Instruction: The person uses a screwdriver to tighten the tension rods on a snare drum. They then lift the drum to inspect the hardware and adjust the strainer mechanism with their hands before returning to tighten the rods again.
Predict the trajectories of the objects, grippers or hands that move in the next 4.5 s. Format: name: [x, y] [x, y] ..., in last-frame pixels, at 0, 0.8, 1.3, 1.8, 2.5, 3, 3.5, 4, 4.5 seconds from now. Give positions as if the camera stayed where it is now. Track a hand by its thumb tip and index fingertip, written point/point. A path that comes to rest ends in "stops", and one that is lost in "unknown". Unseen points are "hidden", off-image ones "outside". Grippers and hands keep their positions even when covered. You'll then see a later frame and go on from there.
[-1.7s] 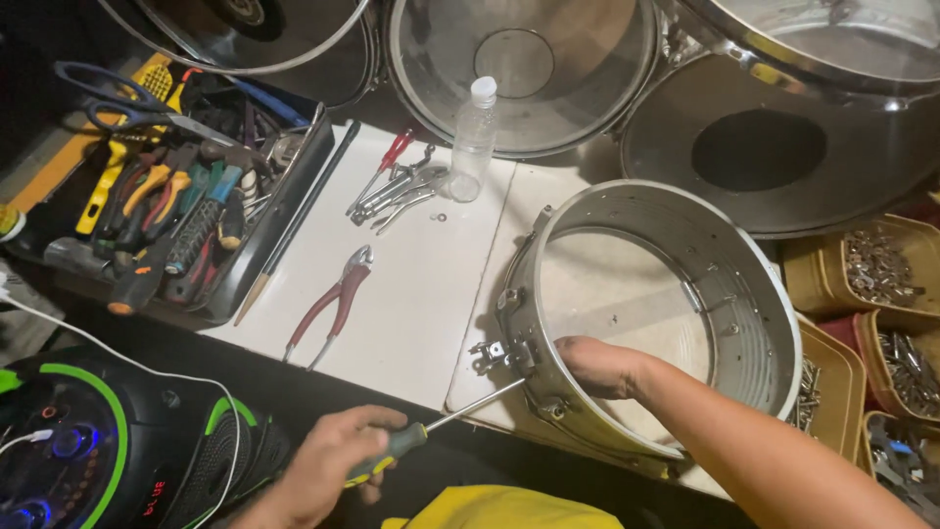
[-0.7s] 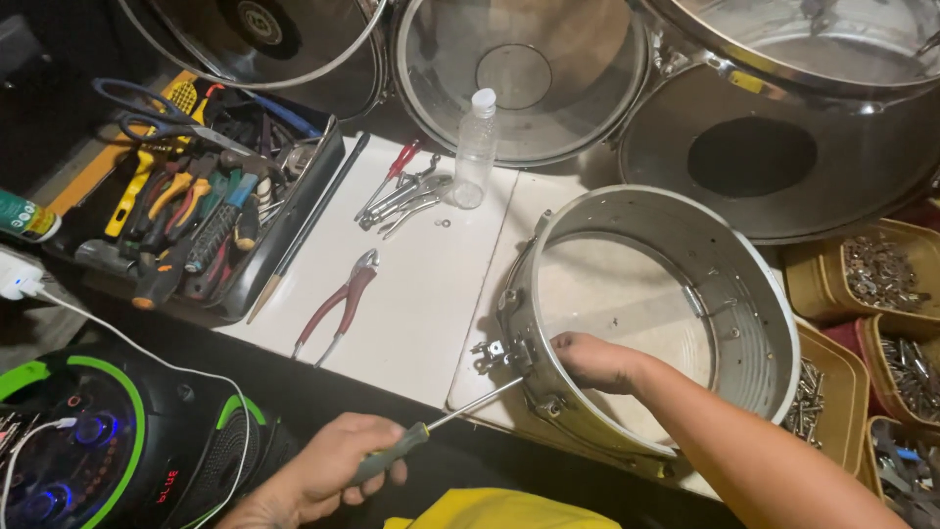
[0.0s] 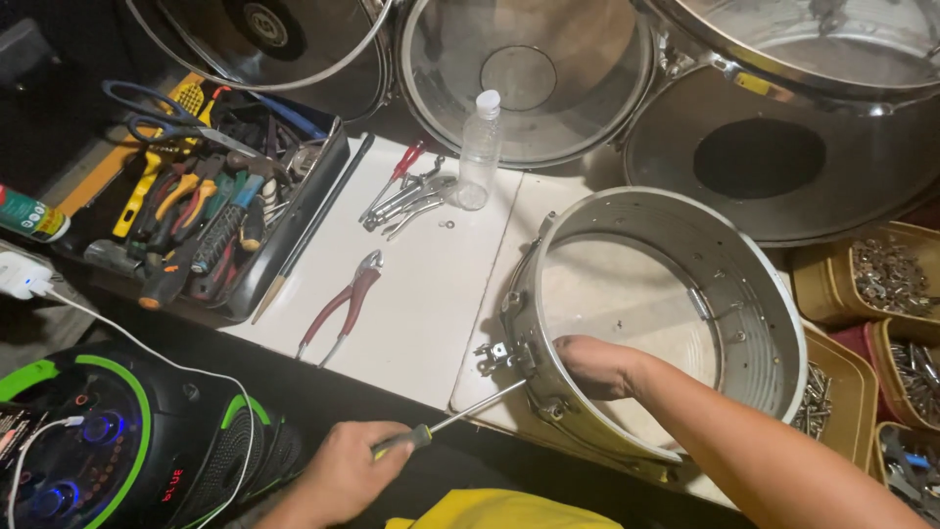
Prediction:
left hand: [407, 443]/[408, 453] [394, 444]/[413, 439] [402, 438]/[407, 459] [403, 438]/[398, 467] [402, 440]/[405, 424] [415, 438]/[414, 476] [417, 443]/[410, 474] [411, 442]/[407, 464] [407, 450]/[408, 453]
right hand: [545, 369]/[536, 384] [545, 367]/[544, 385] [542, 369]/[539, 386] [539, 374]/[535, 389] [537, 366]/[535, 387] [540, 373]/[535, 387] [540, 373]/[540, 389] [542, 375]/[531, 385] [563, 355]/[548, 372]

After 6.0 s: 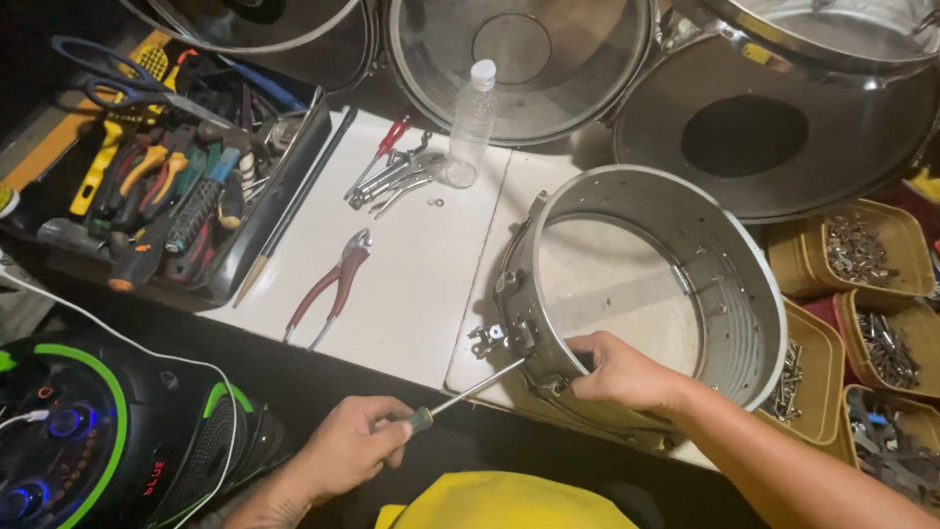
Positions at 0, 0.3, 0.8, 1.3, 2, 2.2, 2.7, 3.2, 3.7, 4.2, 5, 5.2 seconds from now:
green and yellow screwdriver: [433, 413] [432, 411] [431, 411] [429, 411] [435, 419] [367, 385] [337, 279] [336, 304] stops
open gray metal snare drum: [640, 304] [641, 305] [640, 304] [641, 305] [648, 315] [649, 319] [660, 315] [643, 316] [670, 325] [696, 343] [715, 344] [716, 341]
left hand: [409, 425]/[417, 432] [406, 425]/[417, 431] [409, 427]/[414, 420] [410, 429]/[416, 416] [416, 429]/[419, 433] [362, 412]/[362, 395] [328, 320]/[313, 288] [491, 335]/[478, 286] [580, 248]/[561, 164] [717, 204]/[728, 113] [776, 205]/[781, 112] [789, 211]/[794, 109]
right hand: [575, 389]/[539, 381] [574, 392]/[537, 380] [574, 392]/[539, 388] [572, 391]/[542, 381] [567, 379]/[546, 371] [568, 381]/[558, 380] [574, 359]/[584, 351] [599, 347]/[621, 347] [763, 262]/[747, 252] [836, 286]/[797, 285] [879, 305]/[830, 314] [881, 300]/[834, 312]

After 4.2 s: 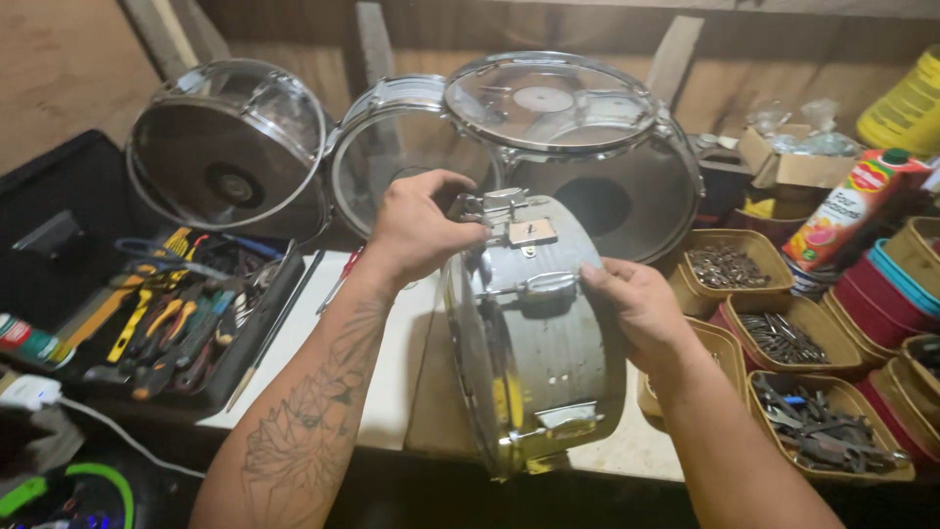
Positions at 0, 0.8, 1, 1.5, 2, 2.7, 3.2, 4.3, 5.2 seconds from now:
open gray metal snare drum: [538, 332] [547, 323] [547, 321] [555, 324] [551, 329] [560, 327] [561, 331] [549, 328] [556, 332]
left hand: [477, 231]/[474, 187] [515, 225]/[509, 181] [521, 227]/[514, 179] [526, 228]/[517, 183] [540, 235]/[534, 189] [528, 232]/[520, 193] [519, 237]/[514, 198] [528, 229]/[517, 191] [543, 219]/[534, 179]
right hand: [571, 262]/[567, 272] [584, 263]/[573, 279] [588, 261]/[577, 278] [579, 237]/[583, 205] [552, 221]/[545, 186] [571, 196]/[568, 193] [562, 209]/[558, 200] [566, 200]/[556, 196] [560, 195]/[559, 173]

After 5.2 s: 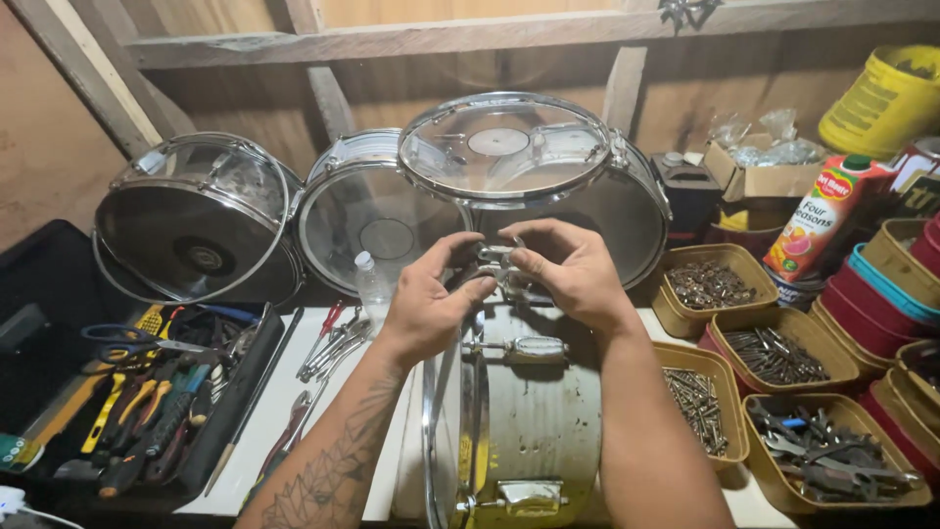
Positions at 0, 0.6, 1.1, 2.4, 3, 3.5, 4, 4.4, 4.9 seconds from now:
open gray metal snare drum: [517, 400] [521, 395] [521, 394] [523, 394] [521, 392] [514, 396] [484, 403] stops
right hand: [504, 257]/[502, 234] [525, 236]/[508, 221] [530, 221]/[515, 206] [600, 191]/[564, 193] [594, 191]/[556, 196] [549, 204]/[518, 213] [533, 206]/[503, 226] stops

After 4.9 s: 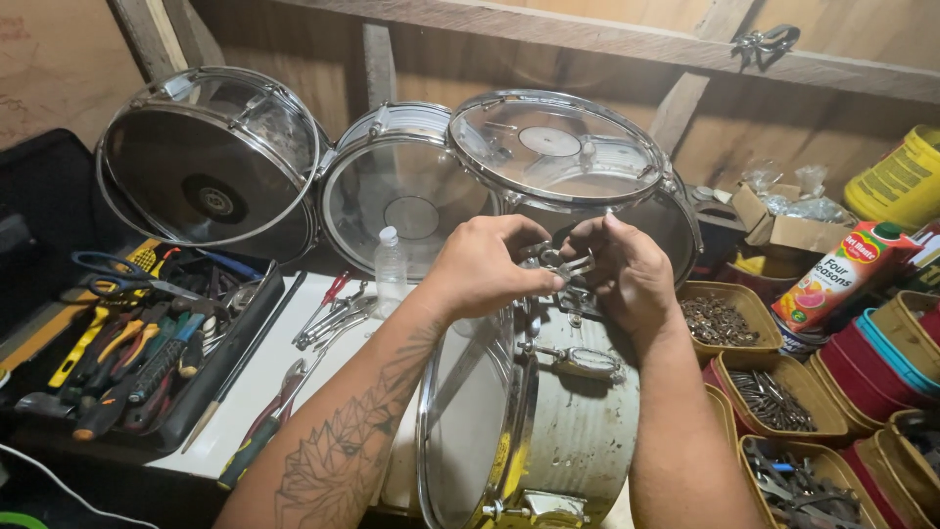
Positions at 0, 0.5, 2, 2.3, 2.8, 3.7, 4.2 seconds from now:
green and yellow screwdriver: [270, 428] [270, 428] [270, 428] [270, 428] [254, 433] [272, 475] [272, 480]
open gray metal snare drum: [530, 406] [530, 402] [513, 397] [507, 400] [507, 411] [509, 395] [510, 398]
left hand: [551, 283]/[546, 239] [517, 275]/[504, 233] [448, 427]/[442, 397] [414, 455]/[413, 453] [279, 461]/[256, 428] [260, 518]/[263, 492] [265, 525]/[270, 496]
right hand: [615, 214]/[575, 227] [611, 217]/[576, 229] [518, 345]/[504, 337] [450, 378]/[443, 377] [429, 461]/[442, 456] [434, 408]/[429, 425] [428, 424]/[424, 440]

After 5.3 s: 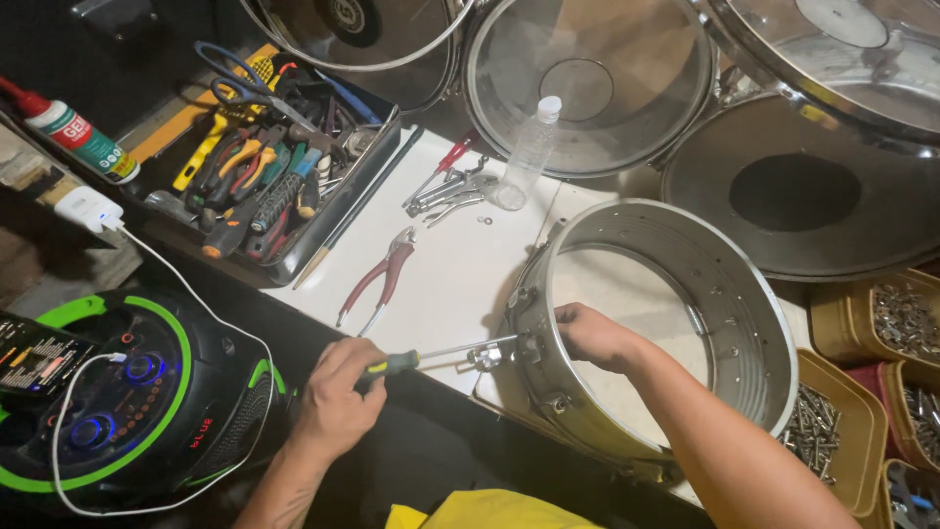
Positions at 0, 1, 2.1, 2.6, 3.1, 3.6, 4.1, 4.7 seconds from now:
green and yellow screwdriver: [421, 359] [422, 344] [422, 349] [425, 354] [421, 328] [437, 325] [400, 397] [443, 427]
left hand: [375, 376]/[384, 356] [376, 364]/[371, 330] [359, 328]/[360, 333] [366, 342]/[363, 341] [394, 347]/[371, 337] [404, 351]/[392, 324] [362, 421]/[355, 401] [394, 441]/[392, 420]
right hand: [538, 335]/[533, 350] [529, 329]/[525, 339] [526, 316]/[534, 333] [521, 317]/[526, 323] [522, 326]/[532, 345] [527, 328]/[531, 332] [555, 375]/[551, 388] [554, 380]/[544, 389]

